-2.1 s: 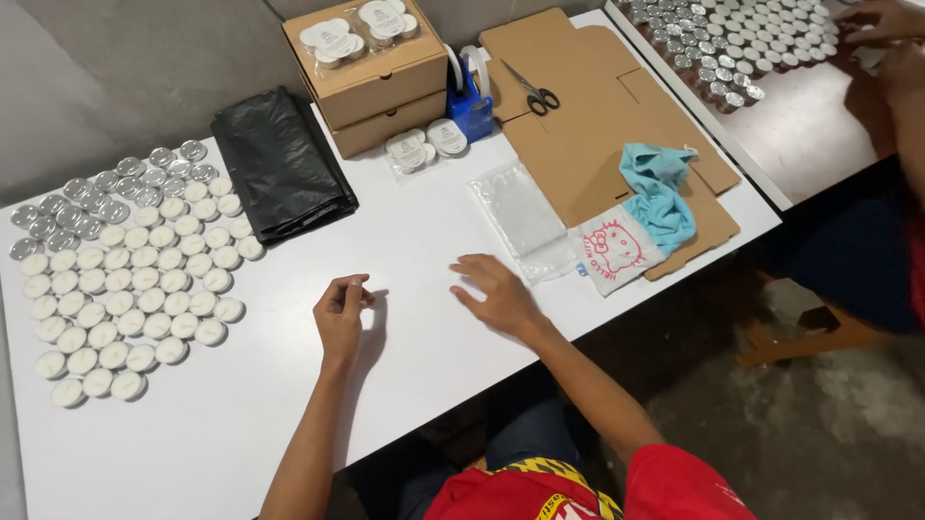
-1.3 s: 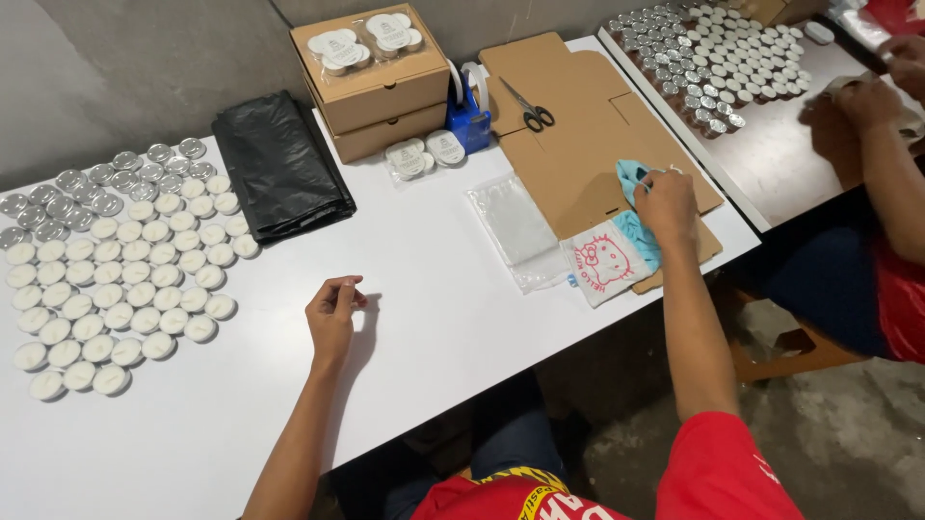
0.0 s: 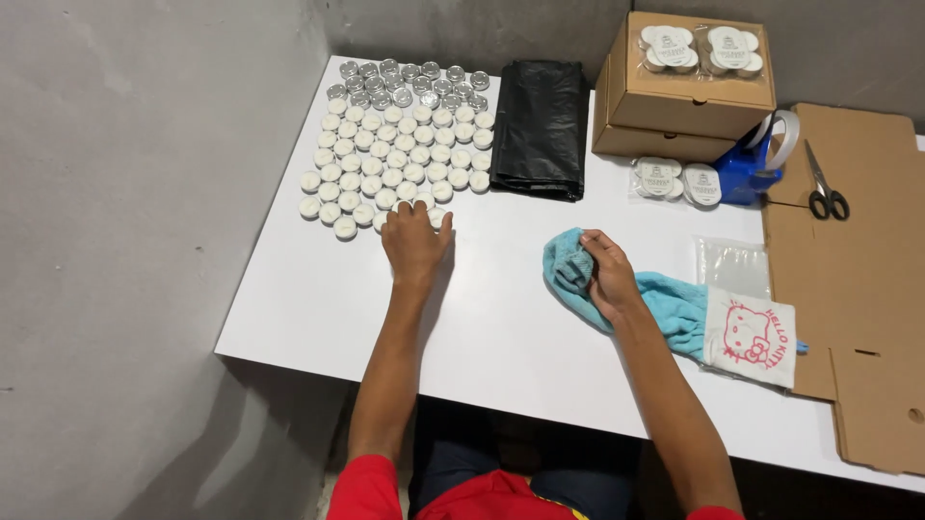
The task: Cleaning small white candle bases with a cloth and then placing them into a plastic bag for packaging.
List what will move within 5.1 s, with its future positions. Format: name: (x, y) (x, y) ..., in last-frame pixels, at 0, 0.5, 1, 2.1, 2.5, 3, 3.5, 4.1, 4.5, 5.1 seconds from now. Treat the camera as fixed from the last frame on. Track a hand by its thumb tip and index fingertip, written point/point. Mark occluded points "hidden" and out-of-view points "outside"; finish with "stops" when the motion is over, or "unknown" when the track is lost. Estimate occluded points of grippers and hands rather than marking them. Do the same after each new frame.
white tealight candle: (437, 218) (454, 218) (563, 240) (568, 253) (568, 254) (552, 245) (561, 252) stops
left hand: (446, 217)/(423, 212) (464, 226)/(442, 213) (566, 253)/(564, 228) (566, 267)/(568, 240) (567, 268)/(564, 240) (556, 257)/(549, 226) (563, 264)/(559, 237) (563, 261)/(560, 234) (562, 264)/(557, 236) (562, 268)/(552, 237)
right hand: (584, 237)/(581, 240) (588, 240)/(583, 239) (583, 248)/(574, 232) (580, 258)/(574, 246) (581, 257)/(572, 234) (575, 258)/(573, 241) (577, 254)/(569, 237) (577, 259)/(570, 238) stops

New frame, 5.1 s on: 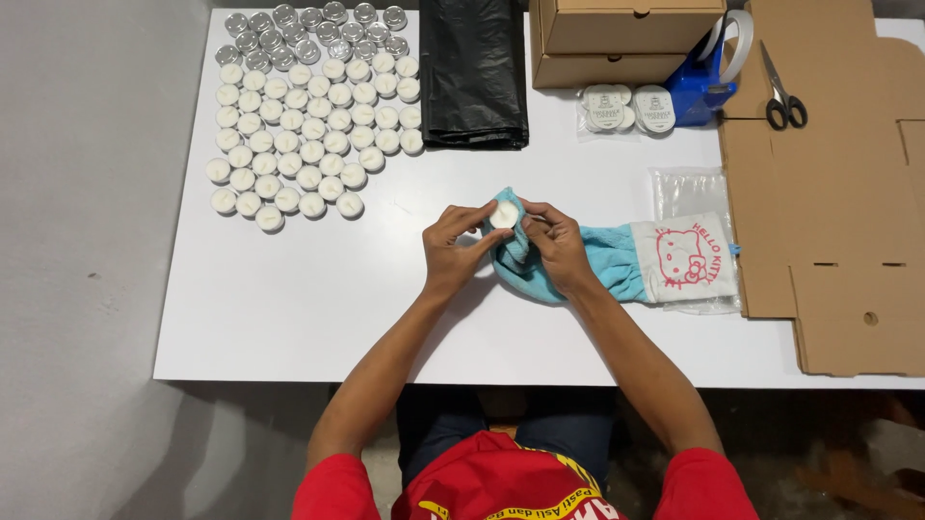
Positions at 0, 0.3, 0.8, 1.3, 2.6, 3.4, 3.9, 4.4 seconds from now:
white tealight candle: (504, 215) (502, 216) (512, 222) (508, 219) (542, 172) stops
white tealight candle: (350, 205) (350, 205) (350, 205) (350, 205) (350, 205) (350, 205) (355, 207) (513, 199)
left hand: (510, 231)/(493, 199) (509, 230)/(496, 201) (517, 238)/(506, 208) (513, 237)/(501, 206) (541, 186)/(535, 164) (370, 199)/(346, 199) (367, 211)/(341, 208) (514, 214)/(506, 181)
right hand: (526, 221)/(519, 204) (522, 225)/(515, 201) (530, 227)/(515, 201) (525, 222)/(514, 199) (511, 263)/(500, 248) (515, 257)/(505, 242) (519, 253)/(511, 238) (522, 207)/(515, 184)

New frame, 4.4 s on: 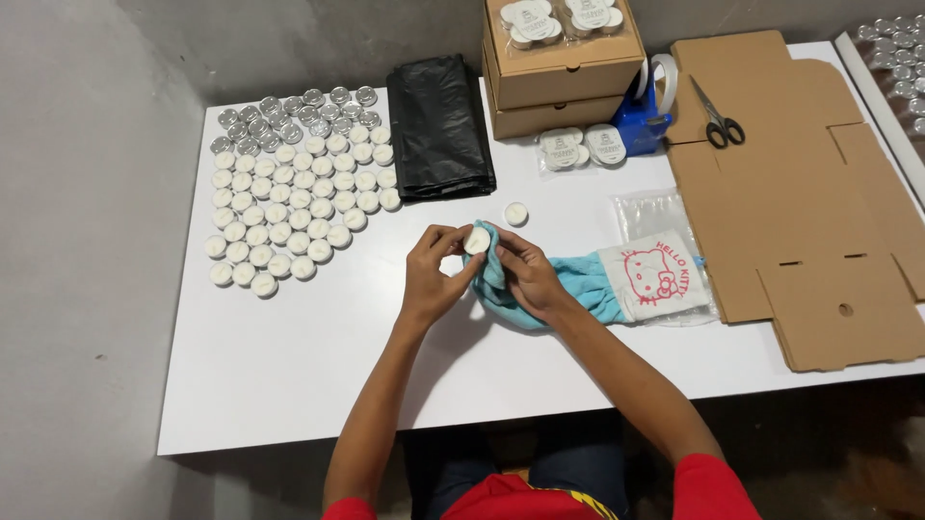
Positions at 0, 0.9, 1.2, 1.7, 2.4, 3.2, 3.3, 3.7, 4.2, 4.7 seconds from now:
white tealight candle: (477, 240) (481, 261) stops
left hand: (482, 254)/(471, 225) (487, 275)/(477, 246) (490, 276)/(479, 249) (483, 273)/(472, 245) (485, 277)/(474, 250) (486, 279)/(475, 250) (485, 277)/(474, 249) (482, 274)/(470, 247) (483, 274)/(471, 248) (489, 279)/(471, 249)
right hand: (490, 247)/(481, 226) (500, 267)/(488, 240) (500, 261)/(491, 247) (498, 269)/(490, 252) (496, 272)/(487, 245) (495, 268)/(488, 249) (499, 264)/(493, 254) (502, 265)/(496, 256) (499, 273)/(493, 251) (500, 273)/(491, 249)

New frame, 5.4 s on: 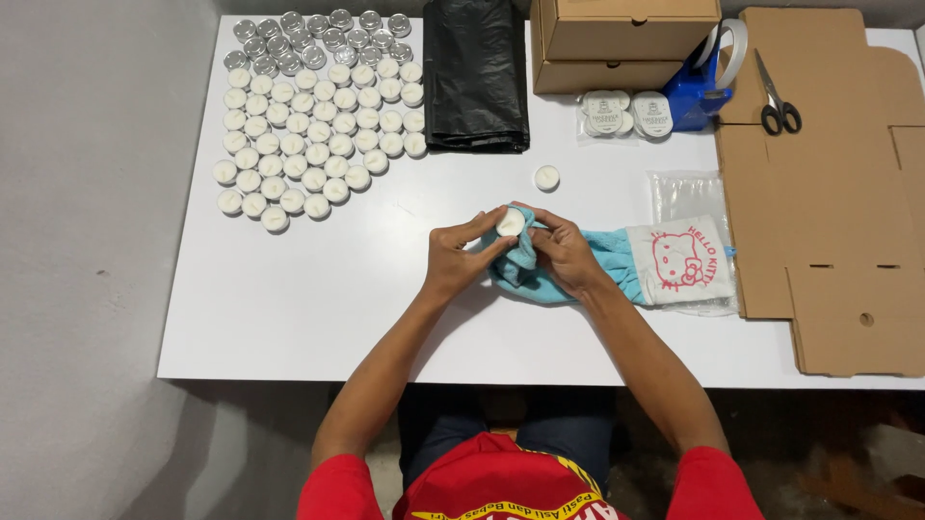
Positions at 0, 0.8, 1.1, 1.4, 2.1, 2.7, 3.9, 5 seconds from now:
white tealight candle: (509, 222) (508, 223) (508, 221) (508, 223) (509, 222) (509, 222) (508, 224) (475, 188)
left hand: (517, 238)/(507, 207) (515, 237)/(506, 207) (514, 237)/(504, 206) (513, 238)/(505, 207) (514, 238)/(506, 207) (514, 239)/(506, 207) (512, 239)/(506, 207) (484, 201)/(468, 174)
right hand: (522, 226)/(513, 207) (526, 233)/(517, 215) (522, 232)/(514, 214) (522, 231)/(514, 210) (521, 233)/(515, 208) (528, 229)/(521, 214) (523, 228)/(511, 212) (497, 245)/(490, 234)

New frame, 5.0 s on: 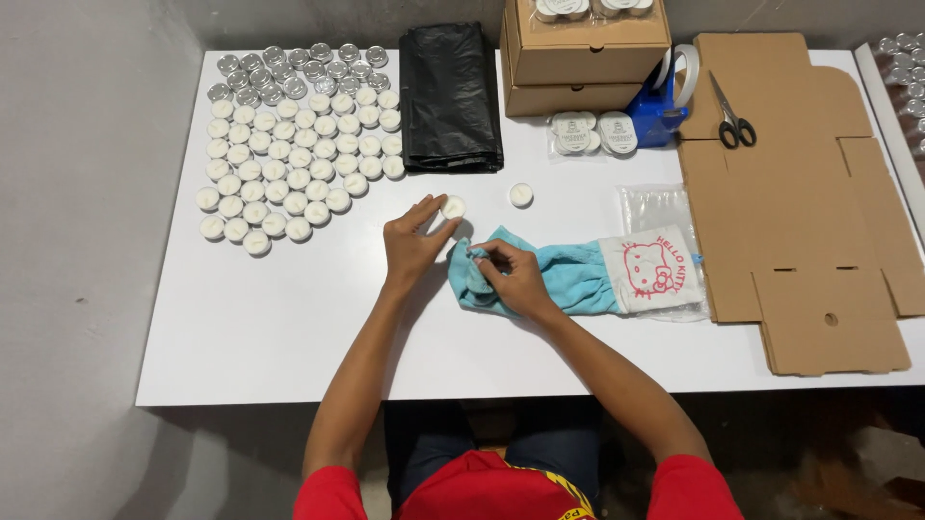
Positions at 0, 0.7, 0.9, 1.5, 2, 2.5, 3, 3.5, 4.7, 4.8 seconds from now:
white tealight candle: (452, 208) (503, 194) stops
white tealight candle: (298, 230) (298, 230) (298, 230) (298, 230) (307, 239) (434, 236) (489, 225) (479, 236) stops
left hand: (461, 219)/(445, 195) (502, 212)/(494, 179) (470, 203)/(454, 182) (316, 236)/(282, 229) (322, 240)/(290, 227) (444, 249)/(422, 216) (498, 238)/(480, 214) (487, 249)/(475, 222) stops
right hand: (476, 262)/(469, 251) (477, 263)/(466, 255) (474, 262)/(464, 250) (478, 259)/(468, 245) (478, 261)/(468, 248) (494, 241)/(485, 225) (505, 234)/(498, 214) (495, 244)/(489, 220) (498, 249)/(490, 225) (499, 248)/(491, 228)

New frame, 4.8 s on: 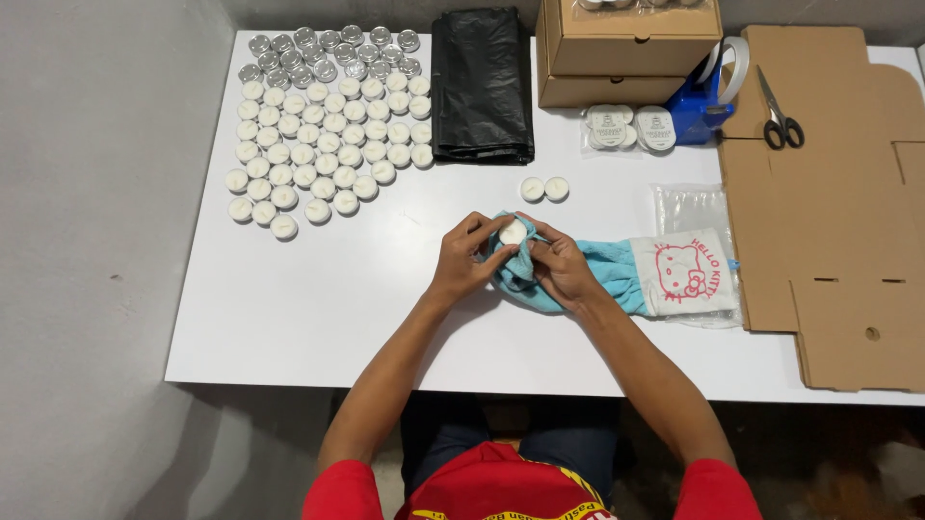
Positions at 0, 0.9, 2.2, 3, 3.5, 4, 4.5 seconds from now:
white tealight candle: (513, 233) (509, 233) (517, 192) stops
white tealight candle: (317, 211) (317, 211) (317, 211) (312, 213) (369, 231) (514, 229) (509, 229)
left hand: (514, 244)/(510, 216) (510, 244)/(507, 218) (521, 208)/(511, 181) (326, 221)/(295, 209) (387, 244)/(361, 219) (516, 247)/(511, 212) (517, 246)/(502, 214)
right hand: (526, 242)/(519, 222) (527, 244)/(524, 230) (510, 252)/(506, 241) (511, 252)/(504, 241) (510, 252)/(506, 240) (522, 238)/(518, 211) (518, 238)/(513, 215)

